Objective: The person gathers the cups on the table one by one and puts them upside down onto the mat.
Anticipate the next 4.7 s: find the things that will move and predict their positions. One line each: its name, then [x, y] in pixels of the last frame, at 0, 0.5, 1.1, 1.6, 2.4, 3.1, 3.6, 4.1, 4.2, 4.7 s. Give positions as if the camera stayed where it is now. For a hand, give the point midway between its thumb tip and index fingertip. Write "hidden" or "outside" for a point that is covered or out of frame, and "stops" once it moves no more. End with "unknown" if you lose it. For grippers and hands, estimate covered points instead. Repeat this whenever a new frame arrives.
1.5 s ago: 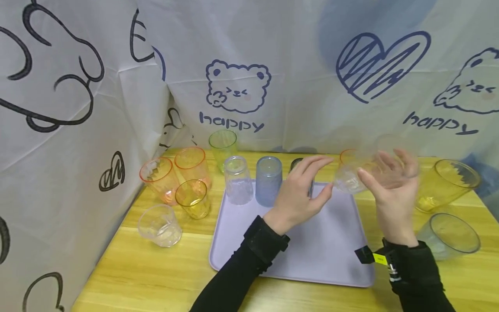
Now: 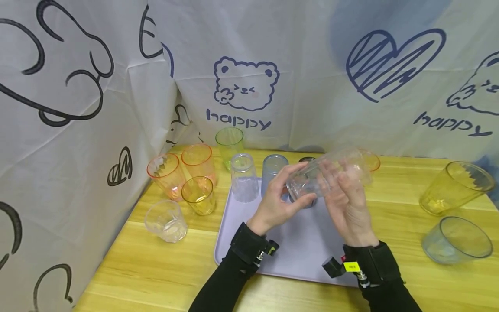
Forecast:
tall clear plastic cup: [328, 175] [327, 179] [321, 195] [313, 194] [320, 194] [346, 185] [343, 186] stops
left hand: [305, 180] [305, 180] [305, 185] [309, 188] [309, 183] [291, 172] [287, 172] [286, 173] [285, 173] [281, 172]
right hand: [332, 163] [349, 171] [323, 190] [309, 199] [318, 195] [335, 179] [333, 178] [331, 180] [332, 181] [336, 186]

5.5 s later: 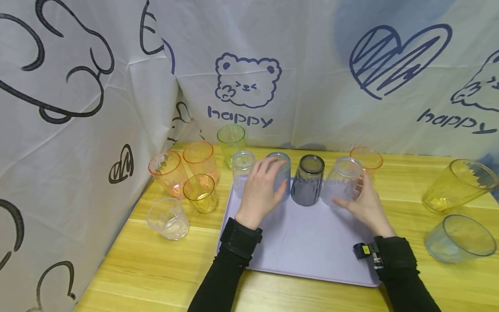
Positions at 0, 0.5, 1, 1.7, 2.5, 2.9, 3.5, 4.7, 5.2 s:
tall clear plastic cup: [342, 182] [354, 179] stops
pink plastic cup: [170, 175] [170, 175] [170, 175] [170, 175] [170, 175] [170, 175] [170, 175] [181, 131] [246, 151]
left hand: [282, 170] [281, 169] [271, 164] [201, 149] [166, 149] [167, 157] [174, 163] [182, 128] [239, 145]
right hand: [339, 183] [346, 170] [337, 166] [265, 165] [236, 175] [234, 176] [231, 178] [255, 175] [284, 178]

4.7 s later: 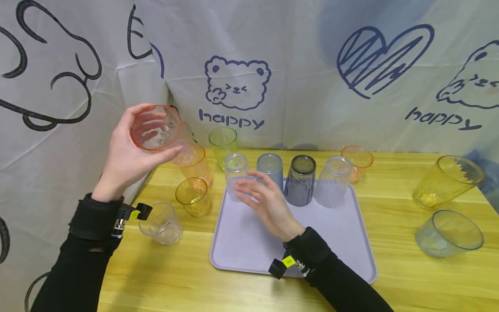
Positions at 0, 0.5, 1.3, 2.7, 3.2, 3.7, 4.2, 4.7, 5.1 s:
pink plastic cup: [168, 134] [233, 154] [273, 174] [291, 180] [295, 187] [299, 190] [298, 192] [284, 185] [256, 183]
left hand: [171, 132] [229, 148] [259, 164] [269, 170] [283, 181] [291, 189] [293, 193] [284, 188] [260, 184]
right hand: [246, 177] [276, 179] [294, 173] [307, 171] [299, 180] [296, 184] [292, 185] [302, 175] [296, 176]

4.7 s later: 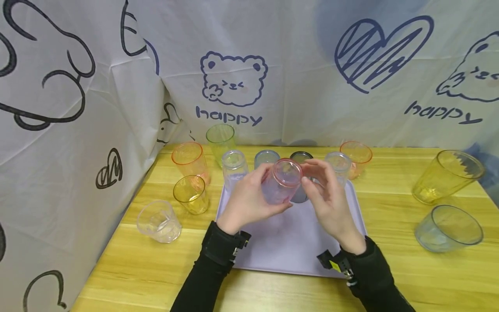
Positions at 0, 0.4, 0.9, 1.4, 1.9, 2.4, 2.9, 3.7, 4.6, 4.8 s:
pink plastic cup: [281, 182] [253, 180] [234, 195] [232, 202] stops
left hand: [281, 185] [257, 181] [238, 189] [235, 196] [230, 203] [231, 202] [230, 203] [229, 199] [214, 142] [218, 130]
right hand: [300, 172] [293, 173] [274, 184] [264, 193] [261, 198] [260, 199] [259, 200] [260, 199] [255, 166] [252, 156]

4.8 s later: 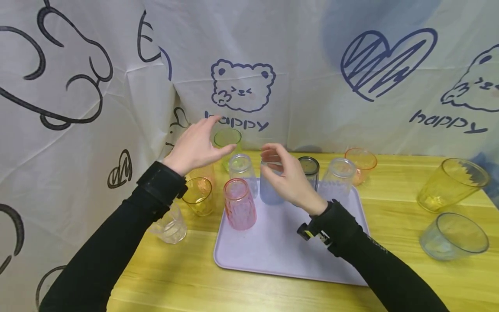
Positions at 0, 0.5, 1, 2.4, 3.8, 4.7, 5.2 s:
green plastic cup: [228, 147] [228, 147] [228, 147] [233, 137] [277, 139] [303, 172] [300, 178]
left hand: [227, 134] [230, 126] [232, 133] [238, 133] [263, 136] [281, 170] [279, 177]
right hand: [259, 159] [259, 143] [261, 143] [262, 148] [296, 164] [314, 162] [315, 163]

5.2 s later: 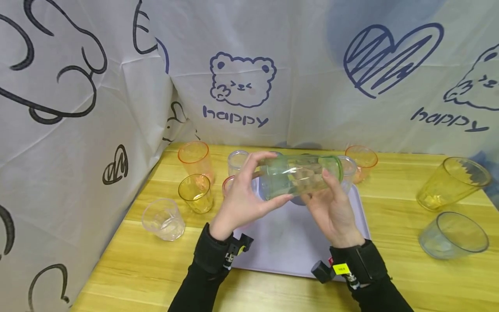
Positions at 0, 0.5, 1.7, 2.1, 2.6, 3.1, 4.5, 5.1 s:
green plastic cup: [301, 177] [303, 176] [276, 201] [271, 205] stops
left hand: [280, 176] [264, 173] [249, 186] [248, 186] [247, 189] [247, 189] [248, 187] [216, 158]
right hand: [316, 161] [315, 164] [272, 191] [264, 195] [266, 197] [267, 197] [270, 192] [276, 160]

